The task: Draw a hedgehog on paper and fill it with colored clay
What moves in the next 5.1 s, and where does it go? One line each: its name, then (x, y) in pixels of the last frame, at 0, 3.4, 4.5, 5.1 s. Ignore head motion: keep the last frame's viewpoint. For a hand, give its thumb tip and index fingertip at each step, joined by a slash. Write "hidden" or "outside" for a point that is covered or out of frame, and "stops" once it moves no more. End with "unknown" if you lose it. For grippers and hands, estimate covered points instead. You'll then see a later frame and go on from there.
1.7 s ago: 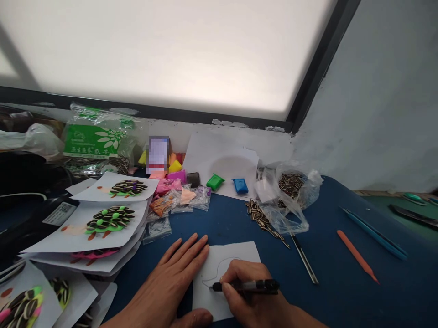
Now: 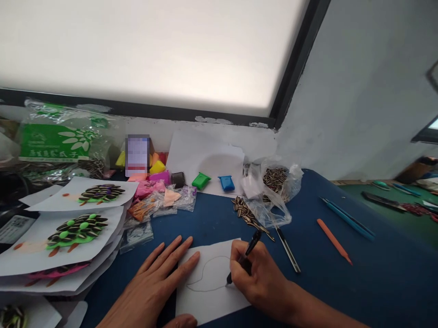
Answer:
black pen: (244, 258) (247, 262) (237, 274) (238, 276)
left hand: (195, 317)/(203, 252) (189, 303)/(198, 248) (188, 301)/(197, 247) unknown
right hand: (232, 264)/(240, 274) (229, 257)/(230, 272) (216, 276)/(218, 288) (218, 277)/(223, 293)

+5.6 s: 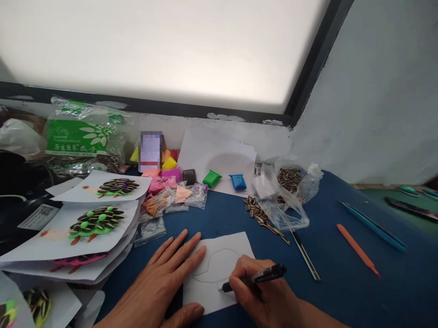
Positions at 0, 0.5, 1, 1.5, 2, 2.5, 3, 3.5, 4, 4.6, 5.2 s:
black pen: (254, 279) (254, 278) (253, 277) (254, 274) (263, 266) stops
right hand: (233, 278)/(238, 296) (233, 278)/(240, 296) (235, 278)/(239, 295) (234, 274)/(236, 291) (245, 260)/(247, 280) (243, 263)/(247, 284) (242, 263)/(247, 283) (244, 262)/(248, 282) (242, 265)/(250, 285) (244, 262)/(250, 282) (244, 265)/(252, 285)

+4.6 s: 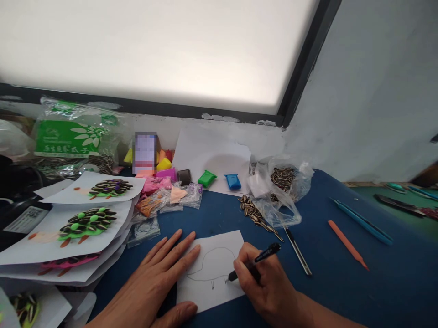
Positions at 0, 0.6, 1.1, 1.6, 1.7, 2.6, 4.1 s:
black pen: (254, 262) (254, 263) (252, 259) (249, 266) (240, 264) (233, 262) (237, 264)
right hand: (237, 259)/(242, 278) (237, 262)/(244, 281) (237, 257)/(241, 276) (227, 262)/(227, 280) (220, 262)/(220, 277) (213, 259)/(214, 274) (217, 260)/(218, 278)

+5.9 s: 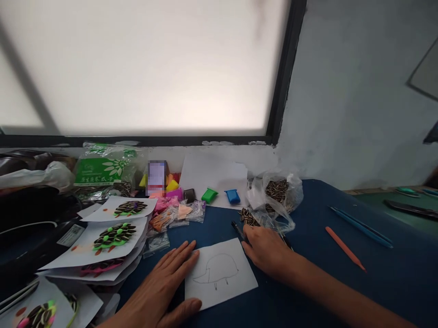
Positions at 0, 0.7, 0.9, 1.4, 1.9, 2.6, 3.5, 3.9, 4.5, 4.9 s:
black pen: (240, 234) (241, 234) (243, 236) (247, 238) (246, 236) (231, 237) (234, 254) stops
left hand: (195, 300)/(202, 250) (179, 249)/(183, 260) (188, 254)/(193, 254) (193, 253)/(195, 257) (192, 252)/(193, 258) (189, 250)/(198, 249) (212, 290)/(211, 240) stops
right hand: (245, 242)/(246, 244) (248, 242)/(246, 238) (255, 241)/(250, 244) (259, 248)/(252, 244) (256, 247)/(250, 247) (220, 234)/(218, 239) (213, 256)/(218, 261) (214, 258)/(217, 263) (213, 252)/(217, 258) (213, 254)/(217, 259)

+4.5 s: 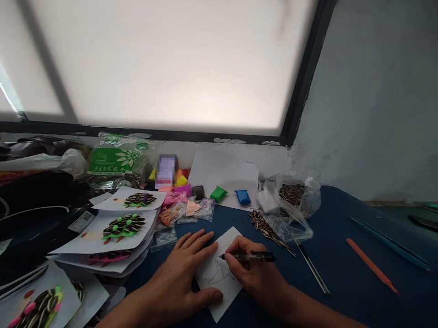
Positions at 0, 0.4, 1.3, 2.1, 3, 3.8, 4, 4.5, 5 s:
black pen: (248, 257) (245, 258) (247, 260) (248, 255) (248, 258) (257, 247) (256, 249) (256, 233) (260, 241)
white paper with hedgehog outline: (222, 271) (222, 271) (222, 271) (222, 271) (222, 271) (222, 271) (223, 271) (227, 262) (226, 275)
right hand: (224, 255)/(228, 262) (224, 257)/(227, 262) (226, 259)/(231, 266) (226, 256)/(228, 260) (227, 257)/(229, 262) (235, 241)/(234, 245) (233, 243)/(235, 251) (241, 223)/(234, 217) (235, 233)/(235, 253)

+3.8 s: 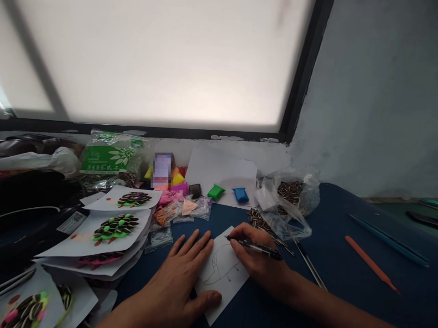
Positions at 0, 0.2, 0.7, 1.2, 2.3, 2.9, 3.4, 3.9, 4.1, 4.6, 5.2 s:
black pen: (254, 247) (253, 249) (253, 232) (257, 240) (241, 248) (242, 249) (246, 247) stops
white paper with hedgehog outline: (220, 272) (219, 272) (223, 262) (222, 275) (218, 275) stops
left hand: (217, 294)/(219, 240) (208, 288)/(220, 243) (202, 293)/(219, 240) (203, 247)/(213, 241) (204, 248)/(221, 250) stops
right hand: (232, 240)/(230, 244) (230, 242)/(231, 251) (238, 222)/(231, 215) (231, 232)/(232, 253) (221, 248)/(227, 258) (221, 248)/(228, 258) (225, 245)/(231, 256) stops

